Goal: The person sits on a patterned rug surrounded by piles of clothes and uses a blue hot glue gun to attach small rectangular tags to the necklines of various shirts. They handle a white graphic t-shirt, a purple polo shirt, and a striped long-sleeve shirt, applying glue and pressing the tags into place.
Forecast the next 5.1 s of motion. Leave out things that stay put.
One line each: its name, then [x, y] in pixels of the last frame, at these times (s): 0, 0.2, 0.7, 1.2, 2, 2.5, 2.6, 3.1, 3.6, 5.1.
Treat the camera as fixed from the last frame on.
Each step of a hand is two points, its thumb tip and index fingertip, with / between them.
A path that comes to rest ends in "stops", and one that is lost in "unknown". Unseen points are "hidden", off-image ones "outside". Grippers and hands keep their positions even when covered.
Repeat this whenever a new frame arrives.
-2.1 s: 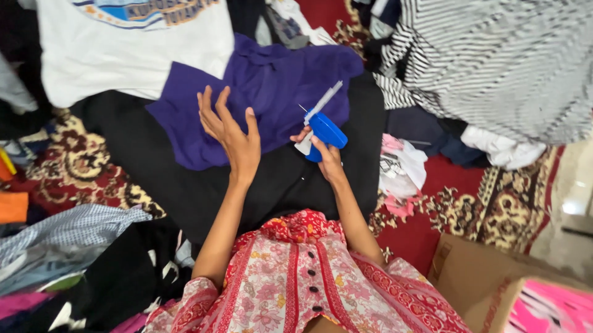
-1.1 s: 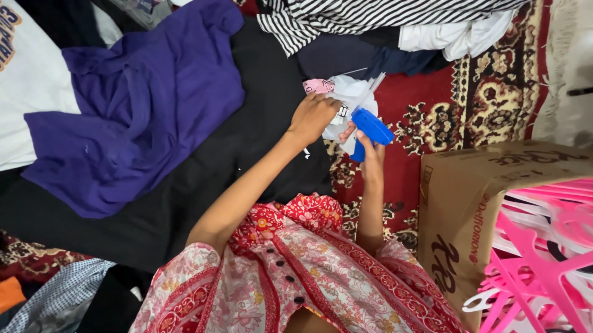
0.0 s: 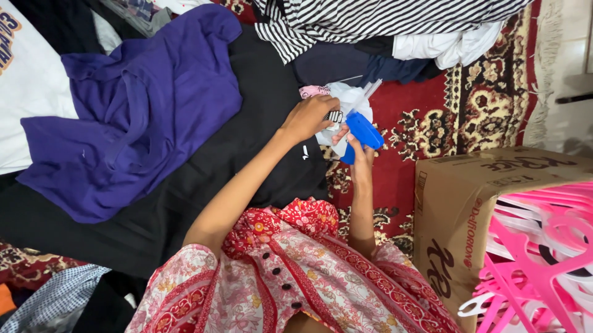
blue tagging gun: [362, 132] [363, 131] [353, 119] [317, 114] [242, 124] [204, 144] [212, 140] [225, 133] [218, 136] [211, 144]
black-and-white rectangular tag: [335, 117] [332, 108] [313, 108] [279, 128] [185, 156] [159, 154] [159, 153] [159, 153] [170, 156] [190, 154]
purple polo shirt: [136, 116] [136, 116] [136, 116] [136, 116] [136, 116] [136, 116] [136, 116] [136, 116] [136, 116] [127, 123]
left hand: [333, 125]/[336, 110] [335, 115]/[327, 106] [306, 110]/[307, 102] [273, 135]/[270, 126] [188, 154]/[180, 147] [161, 155]/[150, 153] [162, 155]/[152, 152] [162, 155]/[154, 152] [178, 156]/[168, 151] [143, 166]/[140, 159]
right hand: [344, 133]/[348, 126] [346, 131]/[344, 125] [334, 121]/[340, 115] [292, 123]/[306, 106] [227, 133]/[231, 120] [187, 157]/[186, 153] [197, 153]/[196, 148] [213, 144]/[212, 139] [200, 146]/[214, 142] [206, 158]/[200, 159]

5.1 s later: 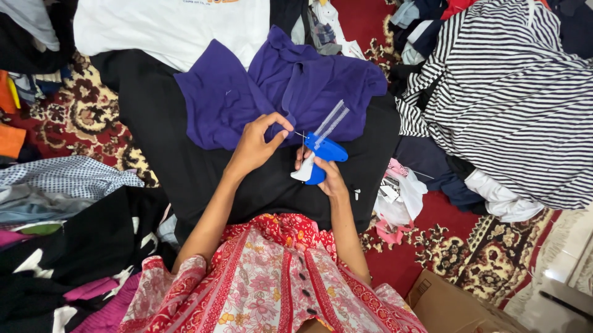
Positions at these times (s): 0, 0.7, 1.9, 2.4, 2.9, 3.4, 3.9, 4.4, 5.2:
black-and-white rectangular tag: [303, 146] [298, 146] [298, 150] [300, 153] [293, 152] [288, 151] [291, 149] [290, 151] [280, 135]
left hand: [287, 132]/[292, 126] [284, 133]/[290, 123] [290, 140]/[294, 129] [294, 144]/[297, 135] [291, 142]/[294, 132] [290, 147]/[289, 140] [292, 146]/[293, 142] [293, 147]/[294, 140] [270, 121]/[273, 121]
right hand: [314, 157]/[304, 155] [309, 157]/[299, 155] [311, 159]/[301, 158] [312, 161]/[303, 162] [303, 158]/[296, 158] [305, 160]/[297, 162] [303, 157]/[298, 162] [302, 156]/[299, 173] [296, 156]/[290, 157]

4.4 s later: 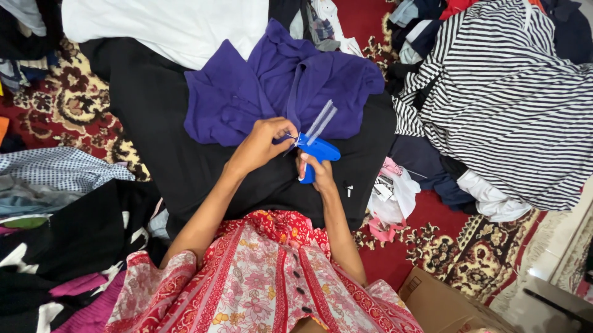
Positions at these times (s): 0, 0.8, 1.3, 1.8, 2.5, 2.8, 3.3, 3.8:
blue tagging gun: [317, 150] [312, 149] [311, 154] [269, 182] stops
black-and-white rectangular tag: [291, 147] [281, 130] [265, 117] [256, 121] [256, 121] [238, 111] [194, 77] [146, 40]
purple polo shirt: [278, 90] [276, 90] [276, 90] [278, 92] [275, 93] [271, 89] [249, 72] [186, 21]
left hand: [293, 143]/[294, 137] [271, 116]/[273, 117] [238, 102]/[240, 103] [247, 116]/[237, 93] [233, 126]/[252, 111] [217, 96]/[223, 102] [171, 105]/[173, 90] outside
right hand: [301, 153]/[298, 170] [295, 153]/[289, 153] [291, 157]/[287, 155] [280, 188]/[269, 174] [307, 95]/[293, 54] [311, 71]/[319, 72] [313, 14]/[310, 14] outside

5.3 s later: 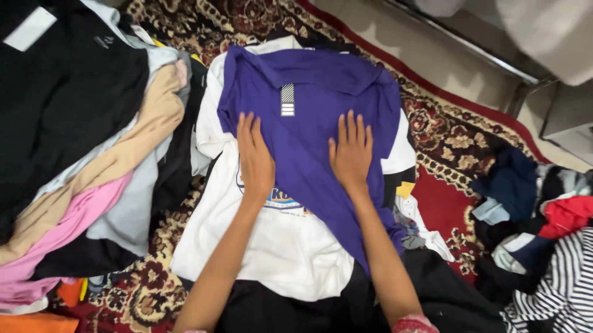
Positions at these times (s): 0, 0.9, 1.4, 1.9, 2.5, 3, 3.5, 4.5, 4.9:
black-and-white rectangular tag: [287, 100] [286, 109] [283, 119] [279, 120] [285, 127] stops
purple polo shirt: [310, 134] [322, 137] [307, 152] [295, 174] [285, 163] stops
left hand: [259, 139]/[258, 118] [257, 162]/[249, 156] [225, 216]/[218, 210] [190, 245]/[180, 239] [319, 280]/[301, 247] [329, 308]/[315, 277] outside/[365, 308] outside outside/[577, 322]
right hand: [330, 140]/[341, 117] [413, 198]/[406, 202] [370, 257]/[402, 218] [355, 281]/[352, 254] [318, 288]/[325, 258] outside/[344, 303] outside outside outside

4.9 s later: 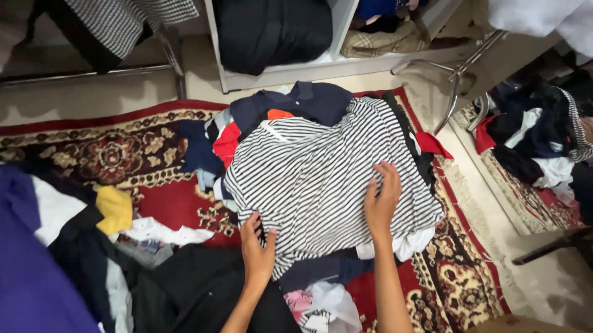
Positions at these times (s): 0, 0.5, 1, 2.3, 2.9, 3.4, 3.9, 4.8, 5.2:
striped long-sleeve shirt: [324, 185] [321, 188] [313, 190] [273, 220] [199, 286] outside outside outside outside
left hand: [271, 229]/[258, 214] [278, 210]/[278, 213] [252, 220]/[262, 211] [178, 274]/[187, 267] outside outside outside outside outside/[73, 325]
right hand: [375, 178]/[375, 167] [396, 149]/[398, 150] [362, 182]/[368, 173] [315, 253]/[321, 237] [244, 275]/[246, 257] [196, 289]/[195, 272] [217, 306]/[220, 296] [209, 332]/[236, 282] outside/[162, 329]

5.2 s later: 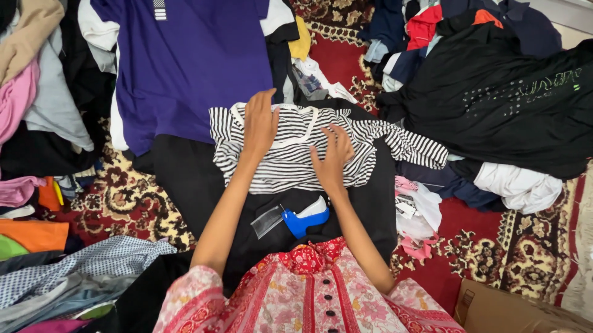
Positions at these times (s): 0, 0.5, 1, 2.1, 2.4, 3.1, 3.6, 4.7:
left hand: [276, 108]/[275, 90] [284, 119]/[283, 115] [281, 121]/[279, 119] [282, 118]/[279, 131] [291, 121]/[285, 133] [292, 123]/[286, 133] [290, 122]/[284, 133] [288, 130]/[290, 130]
right hand: [312, 147]/[321, 131] [307, 148]/[312, 138] [313, 145]/[315, 138] [311, 145]/[312, 140] [301, 139]/[304, 134] [296, 133]/[296, 133] [294, 133]/[294, 133] [325, 129]/[337, 110]

